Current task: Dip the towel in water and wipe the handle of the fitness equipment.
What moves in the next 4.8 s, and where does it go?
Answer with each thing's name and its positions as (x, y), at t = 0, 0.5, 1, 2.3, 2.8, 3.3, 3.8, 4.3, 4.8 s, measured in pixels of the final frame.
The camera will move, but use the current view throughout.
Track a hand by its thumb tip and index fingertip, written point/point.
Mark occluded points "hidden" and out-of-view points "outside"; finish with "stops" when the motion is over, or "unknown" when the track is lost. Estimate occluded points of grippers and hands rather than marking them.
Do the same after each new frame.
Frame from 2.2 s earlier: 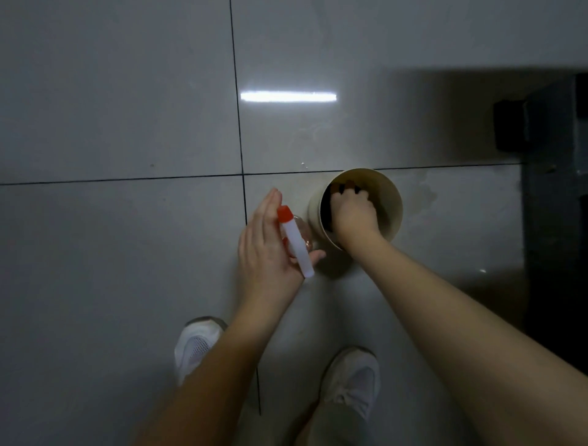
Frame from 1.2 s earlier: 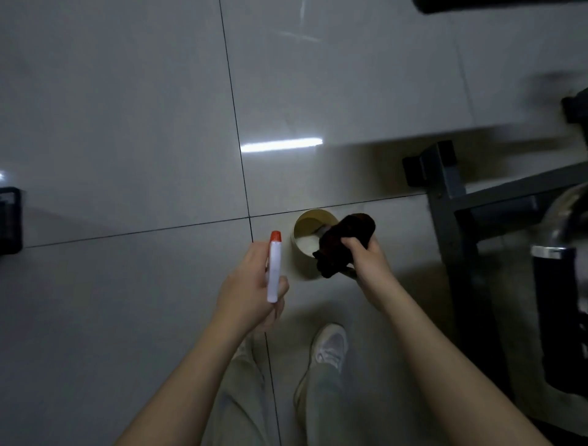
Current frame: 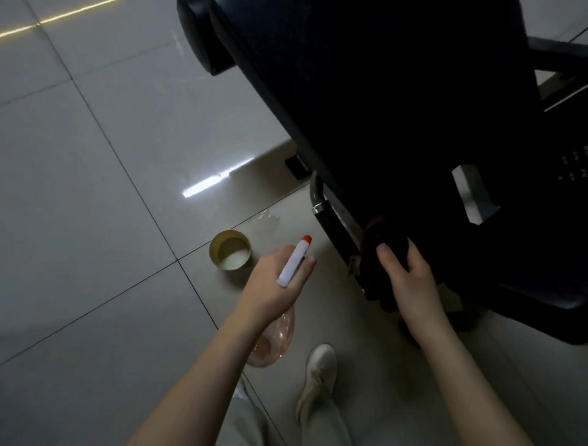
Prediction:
pink spray bottle with white and red nozzle: (278, 313) (300, 344) (312, 364) (279, 355) (273, 348) (268, 348) (262, 345) (259, 326) (254, 324)
dark brown towel: (381, 257) (399, 278) (412, 294) (366, 284) (337, 261) (310, 218) (302, 220) (303, 232) (314, 219)
left hand: (314, 255)/(303, 270) (335, 281)/(318, 301) (353, 319)/(339, 330) (306, 311)/(298, 311) (299, 304)/(290, 304) (292, 302)/(286, 303) (284, 298)/(278, 304) (280, 276)/(273, 282) (278, 274)/(272, 277)
right hand: (380, 244)/(384, 224) (398, 266)/(402, 244) (413, 280)/(420, 258) (383, 299)/(371, 270) (359, 275)/(342, 256) (318, 238)/(311, 214) (325, 233)/(310, 214) (324, 230)/(314, 215) (343, 233)/(338, 226)

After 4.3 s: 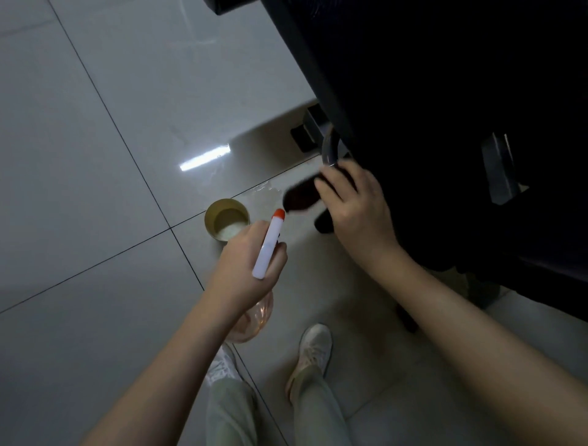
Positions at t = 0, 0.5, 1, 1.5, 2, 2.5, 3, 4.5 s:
pink spray bottle with white and red nozzle: (256, 294) (252, 291) (247, 294) (254, 299) (255, 309) (261, 321) (274, 316) (308, 323)
dark brown towel: (312, 194) (325, 182) (320, 171) (321, 180) (328, 208) (340, 223) (348, 232) (367, 273)
left hand: (284, 240)/(276, 247) (282, 236)/(274, 241) (278, 240)/(270, 247) (286, 247)/(277, 251) (288, 254)/(278, 257) (296, 266)/(288, 264) (309, 264)/(299, 261) (347, 278)/(332, 276)
right hand: (337, 193)/(326, 176) (356, 199)/(352, 191) (347, 198)/(334, 182) (345, 202)/(331, 179) (349, 217)/(335, 206) (370, 238)/(350, 218) (363, 237)/(368, 204) (397, 256)/(378, 246)

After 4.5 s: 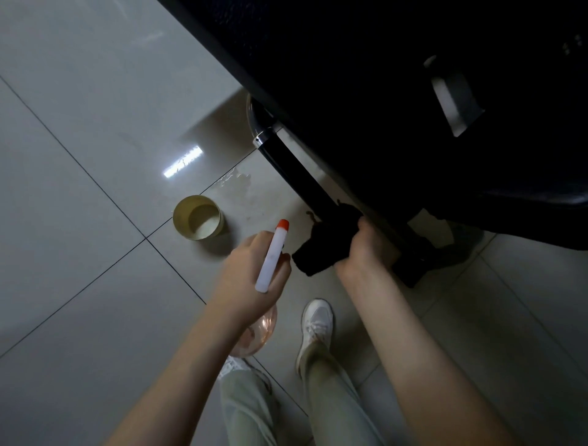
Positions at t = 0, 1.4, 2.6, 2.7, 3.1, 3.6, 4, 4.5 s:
pink spray bottle with white and red nozzle: (259, 308) (218, 308) (202, 299) (201, 299) (204, 300) (220, 311) (220, 321) (230, 319)
dark brown towel: (329, 241) (308, 216) (265, 159) (265, 162) (274, 175) (290, 195) (324, 236) (353, 250)
left hand: (290, 252)/(282, 253) (243, 248)/(241, 249) (224, 239)/(224, 240) (223, 237)/(223, 238) (228, 238)/(225, 245) (244, 249)/(241, 252) (245, 259)/(243, 257) (259, 258)/(254, 260)
right hand: (355, 216)/(334, 210) (318, 207)/(309, 191) (285, 185)/(274, 170) (278, 178)/(266, 156) (294, 190)/(286, 182) (300, 212)/(296, 205) (338, 239)/(330, 221) (364, 246)/(361, 217)

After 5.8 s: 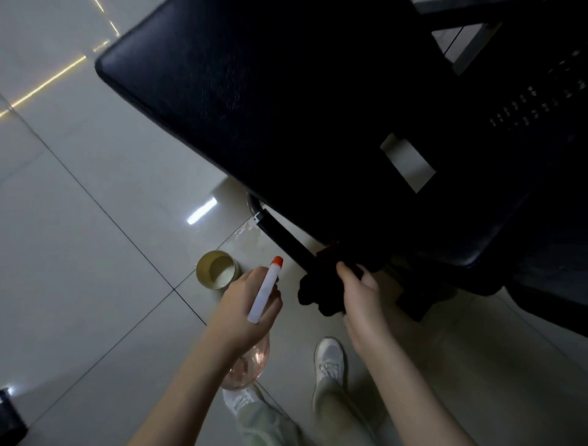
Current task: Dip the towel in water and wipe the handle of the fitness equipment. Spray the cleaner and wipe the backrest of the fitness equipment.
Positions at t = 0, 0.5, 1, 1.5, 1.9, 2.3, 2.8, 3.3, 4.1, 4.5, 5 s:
pink spray bottle with white and red nozzle: (251, 340) (230, 284) (179, 214) (154, 176) (156, 159) (143, 99) (134, 72) (147, 145) (118, 177) (107, 182) (113, 178)
dark brown towel: (327, 280) (331, 184) (303, 140) (233, 88) (231, 88) (231, 88) (231, 88) (222, 27) (156, 71) (124, 56) (132, 62)
left hand: (284, 288)/(279, 287) (255, 227)/(254, 231) (187, 148)/(182, 164) (132, 82)/(144, 116) (150, 62)/(163, 96) outside/(178, 47) outside (170, 80)/(149, 87) (110, 107)/(109, 115) (104, 113)/(96, 120) (108, 107)/(101, 115)
right hand: (338, 261)/(336, 254) (308, 201)/(333, 171) (292, 148)/(314, 118) (232, 121)/(237, 84) (231, 122)/(236, 85) (230, 122)/(237, 84) (227, 118)/(237, 85) (225, 36)/(233, 6) (173, 93)/(166, 86) (138, 85)/(126, 74) (152, 81)/(138, 73)

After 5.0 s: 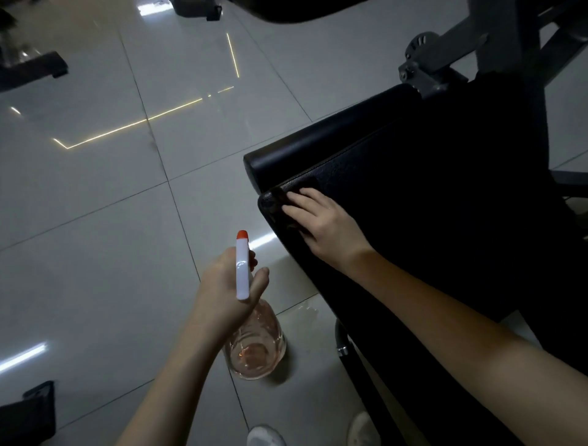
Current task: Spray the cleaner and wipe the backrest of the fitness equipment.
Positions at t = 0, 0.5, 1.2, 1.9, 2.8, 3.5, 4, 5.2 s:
pink spray bottle with white and red nozzle: (253, 322) (279, 298) (299, 275) (336, 255) (373, 155) (366, 171) (365, 174) (396, 158)
dark brown towel: (289, 205) (314, 191) (384, 158) (390, 138) (392, 168) (384, 160) (379, 152) (428, 142)
left hand: (269, 260)/(257, 255) (293, 237)/(284, 234) (327, 209)/(303, 222) (364, 192)/(347, 201) (460, 100)/(445, 101) (411, 112)/(389, 124) (398, 118)/(384, 127) (440, 101)/(418, 108)
right hand: (301, 227)/(289, 211) (325, 212)/(313, 193) (391, 173)/(385, 154) (383, 169)/(388, 138) (383, 188)/(377, 164) (386, 185)/(379, 164) (390, 181)/(379, 156) (433, 169)/(416, 151)

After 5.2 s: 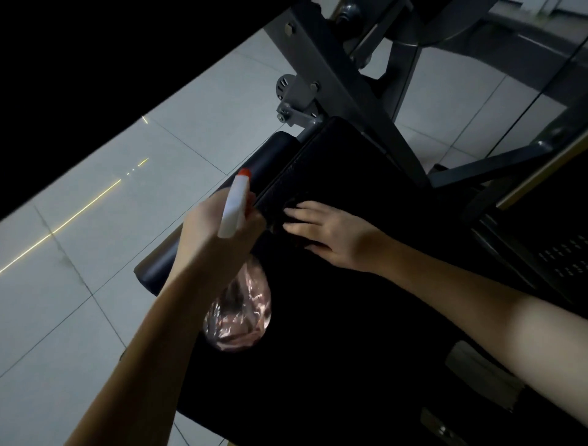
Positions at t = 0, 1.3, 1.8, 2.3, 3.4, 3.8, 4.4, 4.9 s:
pink spray bottle with white and red nozzle: (237, 280) (262, 273) (267, 275) (269, 278) (265, 409) (270, 414) (270, 414) (265, 406)
dark brown towel: (291, 217) (342, 123) (326, 128) (382, 175) (387, 187) (384, 199) (356, 209) (337, 203)
left hand: (257, 203)/(243, 212) (285, 196)/(261, 219) (295, 201)/(277, 225) (301, 203)/(278, 224) (304, 299)/(295, 333) (285, 315)/(280, 338) (272, 320)/(273, 339) (269, 311)/(261, 335)
right hand: (304, 246)/(287, 226) (339, 139)/(340, 119) (325, 138)/(329, 109) (376, 193)/(383, 172) (387, 204)/(388, 179) (386, 217)/(386, 190) (367, 227)/(357, 200) (350, 222)/(344, 198)

